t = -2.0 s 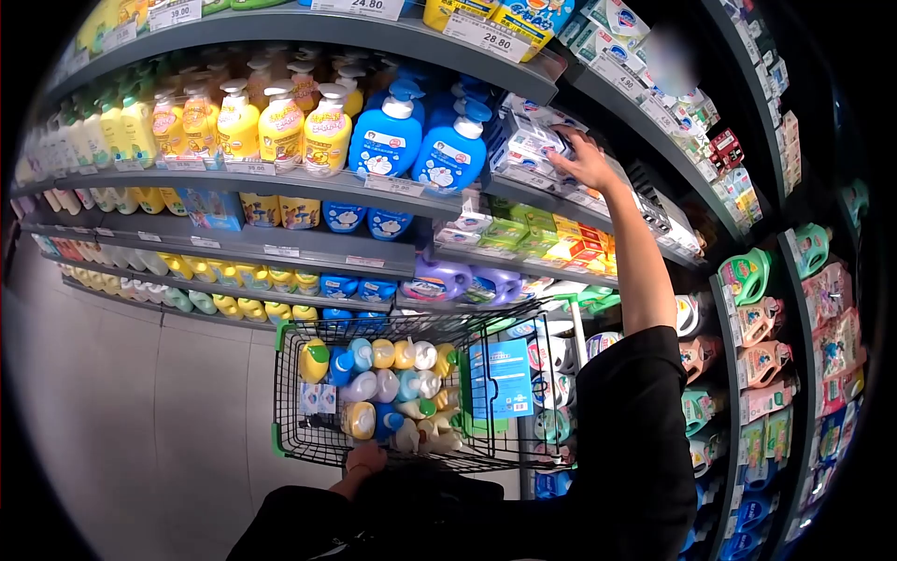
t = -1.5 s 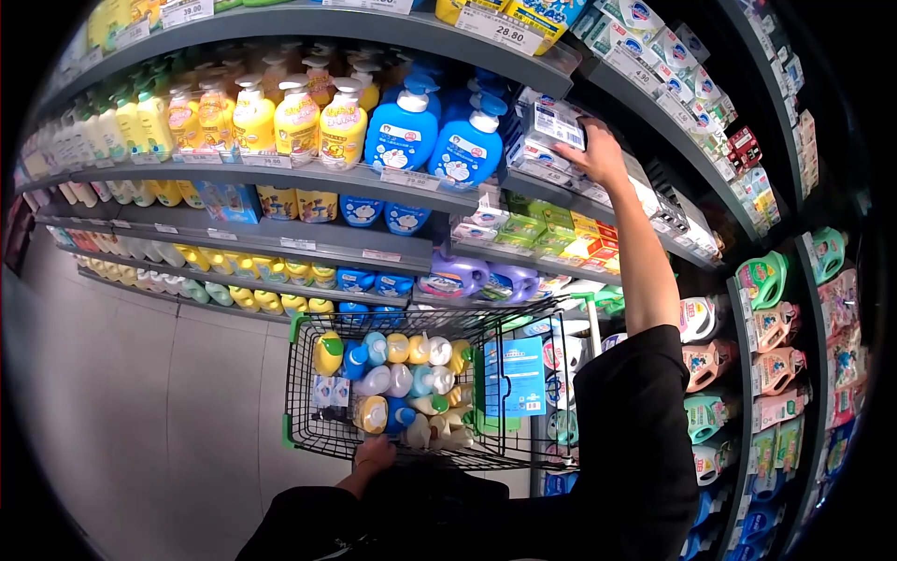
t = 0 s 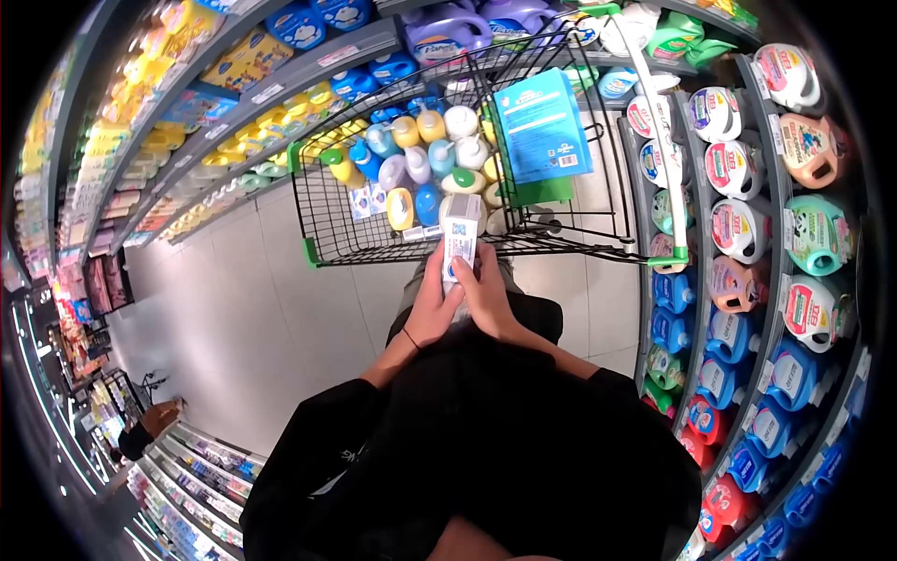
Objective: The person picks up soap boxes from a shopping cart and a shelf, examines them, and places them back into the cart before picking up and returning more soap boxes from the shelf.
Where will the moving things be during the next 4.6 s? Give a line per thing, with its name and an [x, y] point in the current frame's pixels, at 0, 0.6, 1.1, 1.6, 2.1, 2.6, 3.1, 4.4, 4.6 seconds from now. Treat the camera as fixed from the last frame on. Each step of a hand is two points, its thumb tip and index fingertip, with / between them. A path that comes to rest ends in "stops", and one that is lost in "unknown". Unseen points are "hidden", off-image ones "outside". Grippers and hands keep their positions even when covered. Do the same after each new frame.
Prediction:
white and blue soap box: [460, 238] [364, 212] [318, 177] [383, 206] [393, 207] [387, 210] [358, 219] [374, 219] [373, 219]
white and blue soap box: [460, 304] [355, 285] [308, 255] [339, 270] [358, 268] [345, 276] [359, 291] [371, 265] [372, 264]
left hand: [461, 288]/[445, 242] [350, 239]/[367, 217] [292, 196]/[335, 210] [346, 208]/[382, 229] [352, 223]/[383, 223] [341, 276]/[365, 245] [350, 288]/[373, 268] [347, 231]/[363, 227] [348, 230]/[363, 227]
right hand: [452, 262]/[464, 250] [354, 238]/[364, 246] [363, 191]/[368, 182] [393, 199]/[404, 172] [400, 204]/[412, 174] [379, 226]/[414, 167] [366, 236]/[366, 182] [396, 212]/[406, 191] [395, 211]/[400, 191]

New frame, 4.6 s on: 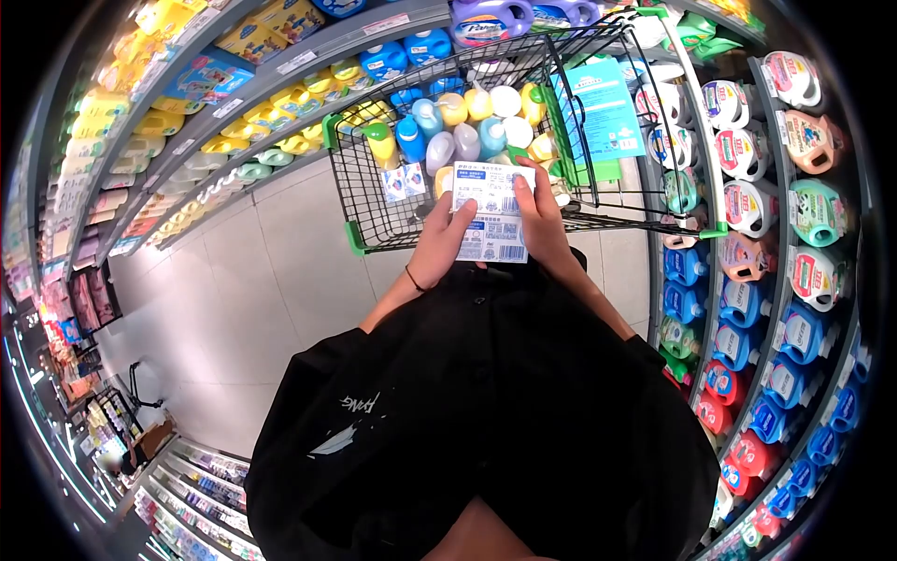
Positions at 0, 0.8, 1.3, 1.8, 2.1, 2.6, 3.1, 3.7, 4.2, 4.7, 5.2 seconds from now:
left hand: [472, 200]/[478, 198] [457, 210]/[468, 230] [451, 227]/[457, 228] [452, 227]/[453, 229] [451, 228]/[452, 227] [451, 226]/[455, 226] stops
right hand: [519, 181]/[516, 161] [513, 189]/[507, 170] [511, 189]/[503, 172] [507, 191]/[503, 175] [507, 203]/[498, 208] [509, 215]/[509, 221] [511, 223]/[512, 224] stops

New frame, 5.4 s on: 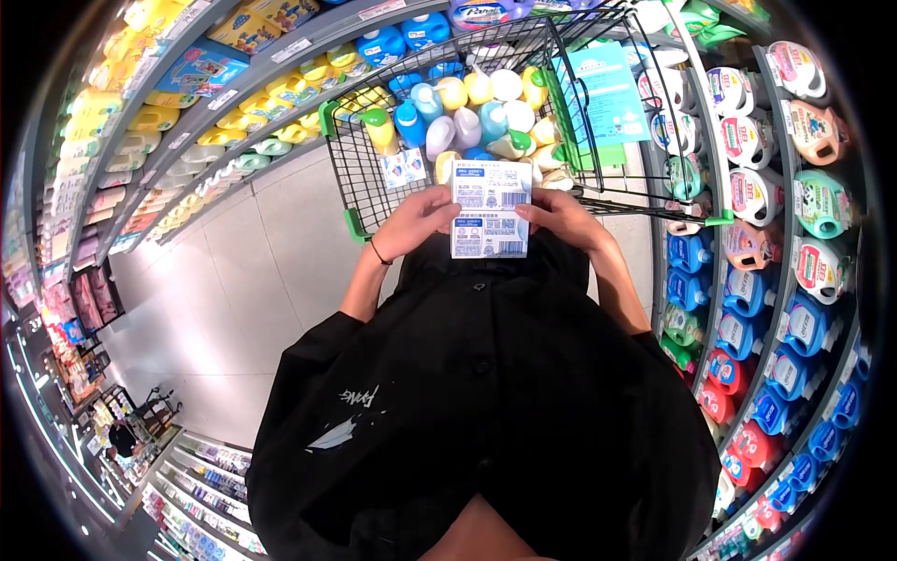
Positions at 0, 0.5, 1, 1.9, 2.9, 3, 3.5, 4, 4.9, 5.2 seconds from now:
white and blue soap box: [491, 185] [492, 183] [492, 182] [491, 182] [504, 183] [496, 185] [474, 198] [465, 203] [466, 199] [477, 198]
white and blue soap box: [489, 234] [489, 232] [491, 232] [490, 232] [408, 192] [416, 204] [430, 202] [423, 201] [431, 201] [448, 198]
left hand: [457, 211]/[462, 209] [457, 208]/[462, 210] [459, 206]/[458, 212] [459, 207]/[458, 213] [394, 198]/[374, 199] [401, 204]/[384, 202] [432, 219]/[416, 206] [425, 217]/[413, 203] [433, 217]/[424, 198] [449, 216]/[441, 195]
right hand: [516, 211]/[512, 210] [516, 208]/[511, 208] [517, 205]/[513, 208] [515, 207]/[512, 207] [518, 195]/[528, 180] [509, 196]/[522, 179] [484, 207]/[483, 190] [480, 212]/[480, 194] [482, 204]/[479, 189] [494, 196]/[490, 189]

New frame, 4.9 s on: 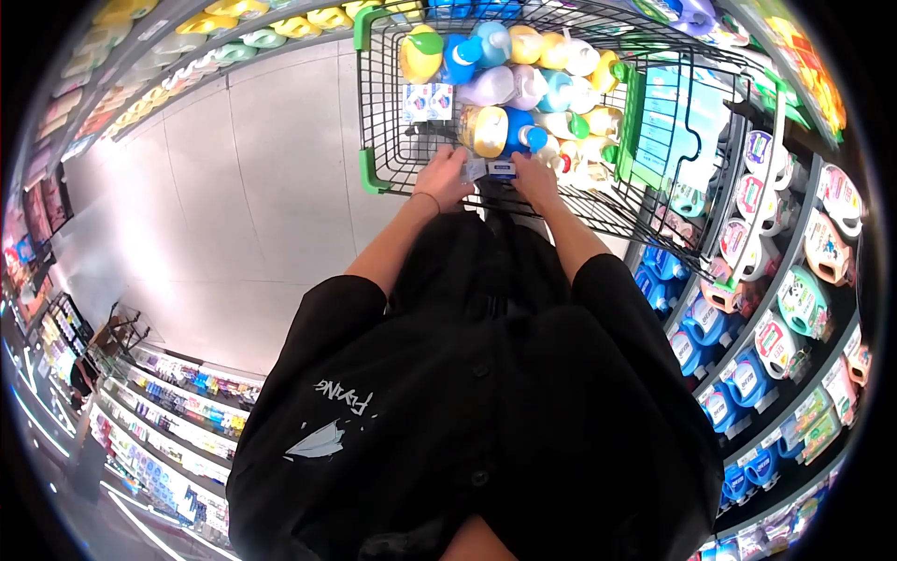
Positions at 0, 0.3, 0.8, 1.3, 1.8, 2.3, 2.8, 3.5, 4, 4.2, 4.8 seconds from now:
white and blue soap box: [502, 168] [511, 169] [517, 172] stops
white and blue soap box: [474, 170] [491, 170] [507, 171] [495, 165] stops
left hand: [469, 186]/[463, 160] [485, 187]/[481, 161] [503, 186]/[498, 165] [496, 176]/[472, 157] [483, 175]/[473, 165] [475, 147]/[473, 144] [215, 509]/[214, 549] unknown
right hand: [518, 179]/[520, 163] [530, 173]/[528, 165] [531, 177]/[528, 168] [526, 186]/[524, 182] [578, 203]/[576, 198] [553, 198]/[553, 198] stops

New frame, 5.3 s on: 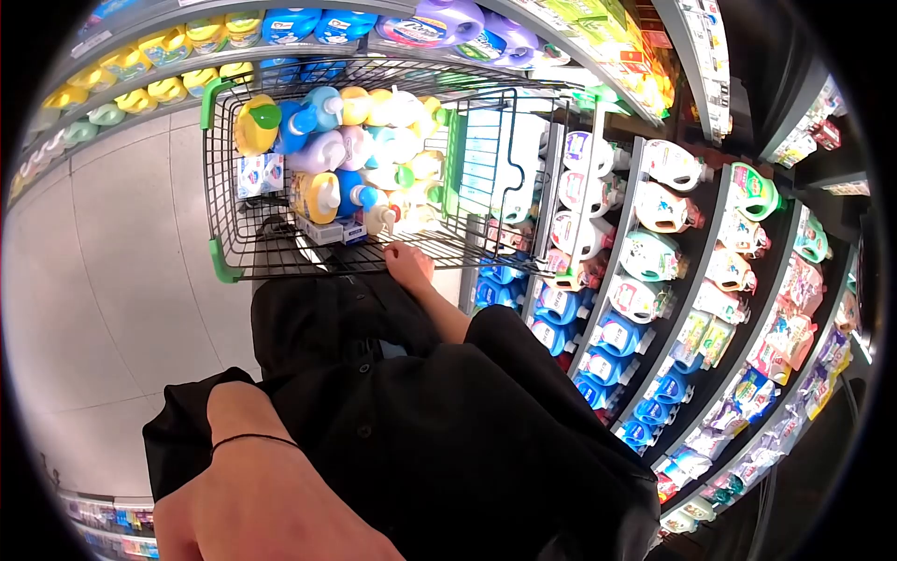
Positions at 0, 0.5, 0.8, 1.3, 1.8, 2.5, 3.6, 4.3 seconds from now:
right hand: [388, 250]/[389, 252] [389, 250]/[389, 252] [389, 251]/[389, 252] [389, 252]/[388, 253] [390, 250]/[389, 251] [389, 252]/[388, 253] [389, 251]/[389, 252] [408, 249]/[409, 250]

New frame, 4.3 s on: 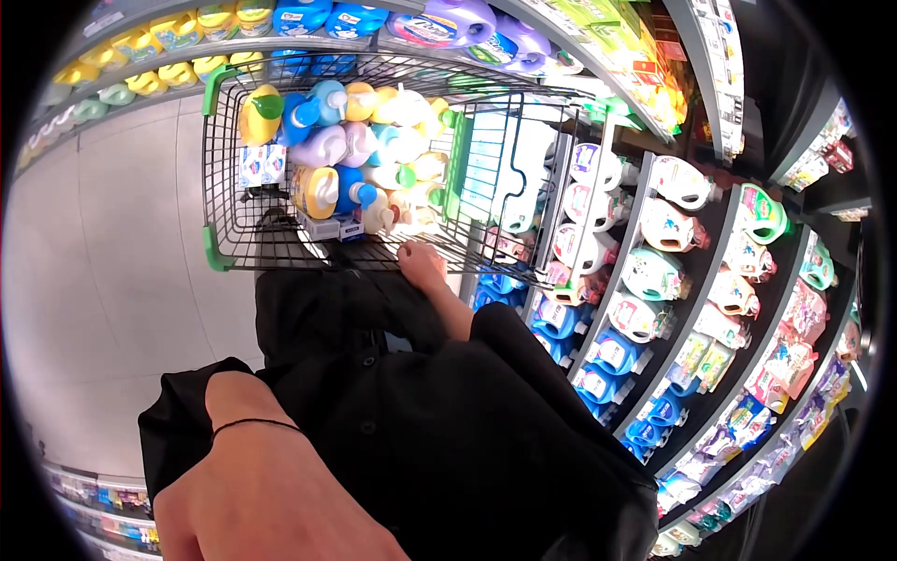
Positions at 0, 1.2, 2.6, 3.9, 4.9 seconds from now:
white soap box with shield logo: hidden hidden hidden [496, 372] [387, 312]
white soap box with shield logo: hidden hidden hidden [511, 362] [430, 306]
right hand: [403, 251]/[404, 252] [444, 256]/[434, 246] unknown

